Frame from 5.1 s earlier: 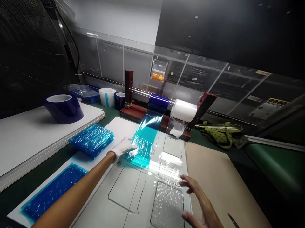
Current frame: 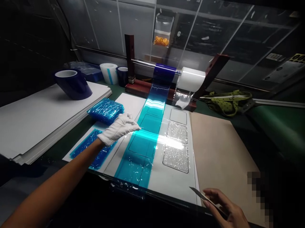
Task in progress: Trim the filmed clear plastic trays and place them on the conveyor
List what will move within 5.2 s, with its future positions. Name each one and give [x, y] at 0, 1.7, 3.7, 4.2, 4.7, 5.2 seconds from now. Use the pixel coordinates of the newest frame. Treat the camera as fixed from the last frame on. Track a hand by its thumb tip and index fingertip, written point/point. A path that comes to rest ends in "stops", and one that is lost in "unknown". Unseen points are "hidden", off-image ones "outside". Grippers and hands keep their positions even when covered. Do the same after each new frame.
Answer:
slim metal trimming knife: hidden [220, 148] [204, 180] [192, 173] [179, 166] [144, 151]
filmed clear plastic tray: [176, 155] [178, 153] [153, 117] [151, 119] [149, 121] [149, 121]
left hand: [143, 126]/[136, 132] [163, 140]/[162, 141] [150, 104]/[145, 104] unknown

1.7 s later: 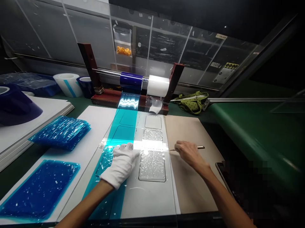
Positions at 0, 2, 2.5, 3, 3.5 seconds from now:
slim metal trimming knife: [190, 148] [180, 185] [167, 183] [153, 181] [114, 174]
filmed clear plastic tray: [152, 165] [122, 131] [120, 133] stops
left hand: [136, 154]/[136, 155] [114, 118]/[110, 118] unknown
right hand: [177, 148]/[177, 154] [178, 186]/[179, 192] unknown

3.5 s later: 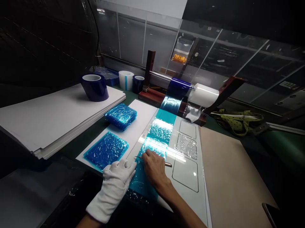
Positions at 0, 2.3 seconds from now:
slim metal trimming knife: [155, 161] [184, 193]
left hand: [131, 168]/[134, 164] [102, 135]/[102, 133]
right hand: [147, 157]/[145, 162] [158, 185]/[158, 172]

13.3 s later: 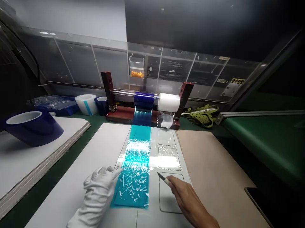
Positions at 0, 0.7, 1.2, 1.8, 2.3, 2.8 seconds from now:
slim metal trimming knife: [168, 182] [149, 163] [168, 163] [161, 193] [184, 192] [194, 180]
filmed clear plastic tray: [132, 187] [132, 187] [132, 187] [133, 192] [73, 205] [56, 217]
left hand: [109, 172]/[114, 170] [109, 172]/[122, 165] [108, 170]/[121, 164] [134, 207]/[133, 174] [61, 219]/[88, 195] [150, 189]/[147, 161]
right hand: [172, 182]/[170, 192] [136, 159]/[134, 163] [153, 159]/[152, 166] [157, 192]/[155, 193] [181, 198]/[178, 194] [196, 181]/[194, 185]

